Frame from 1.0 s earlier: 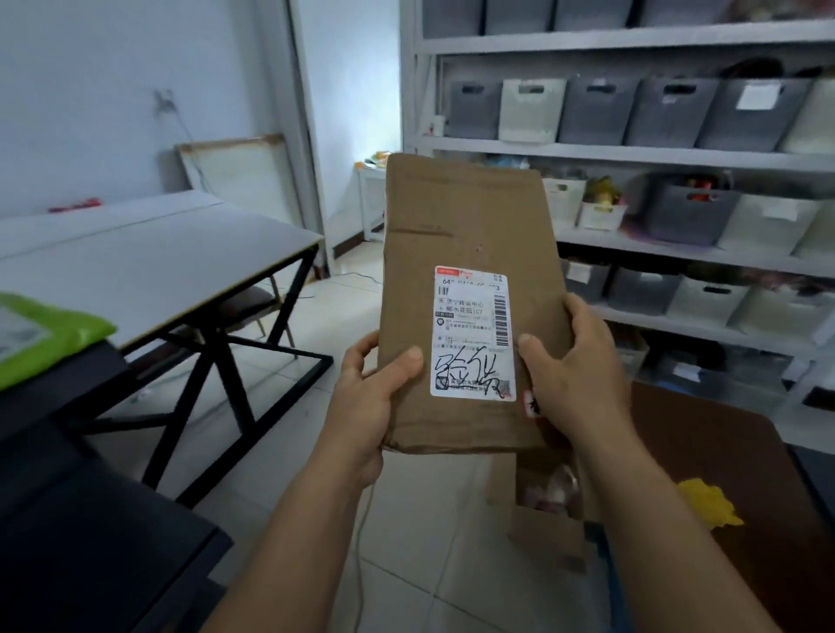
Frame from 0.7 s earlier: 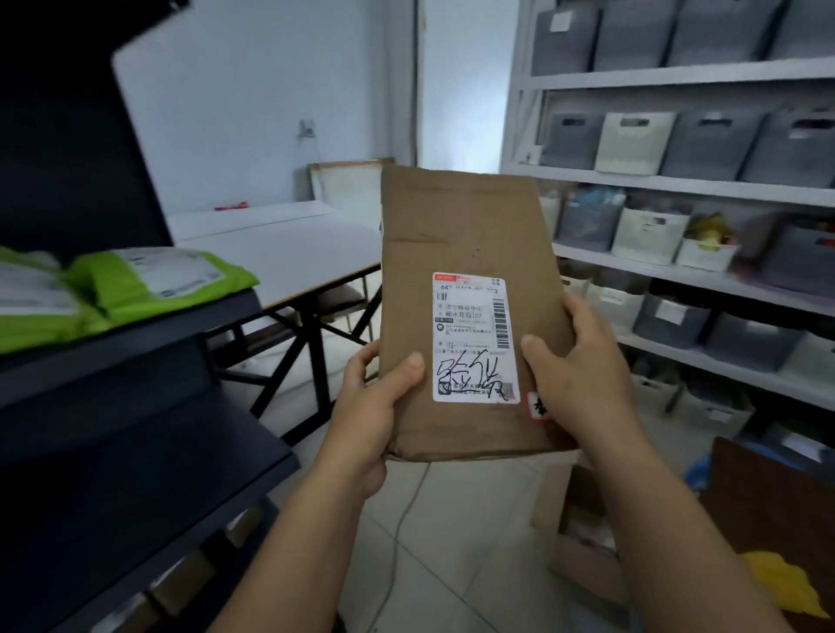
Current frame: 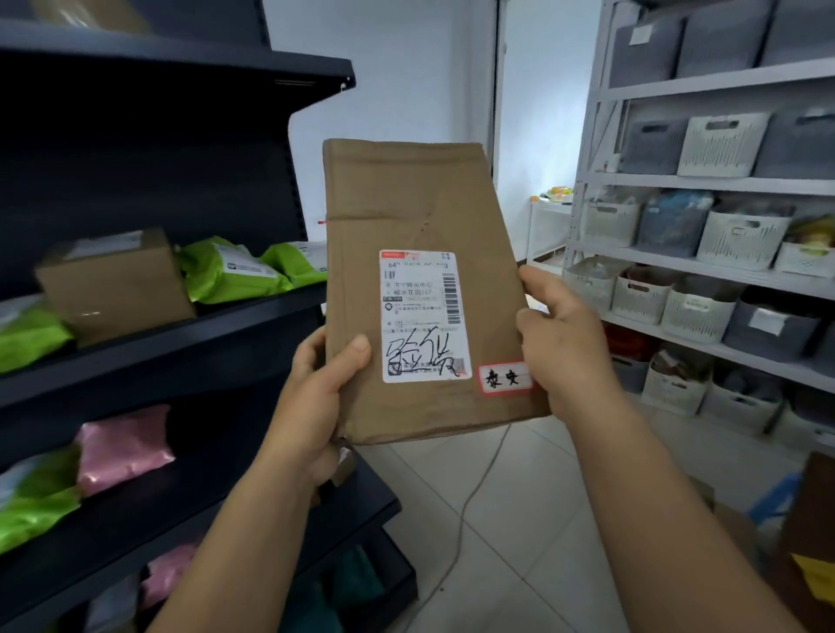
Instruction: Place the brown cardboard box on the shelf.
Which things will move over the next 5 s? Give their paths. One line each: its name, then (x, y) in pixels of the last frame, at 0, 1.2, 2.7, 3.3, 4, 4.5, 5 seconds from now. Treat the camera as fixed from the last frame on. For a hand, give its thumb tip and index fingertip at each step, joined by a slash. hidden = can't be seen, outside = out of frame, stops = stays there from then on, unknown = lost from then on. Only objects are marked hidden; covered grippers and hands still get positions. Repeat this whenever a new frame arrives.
brown cardboard box with shipping label: (428, 292) outside hidden hidden hidden hidden hidden
left hand: (367, 340)/(350, 324) outside unknown
right hand: (532, 314)/(510, 264) outside unknown

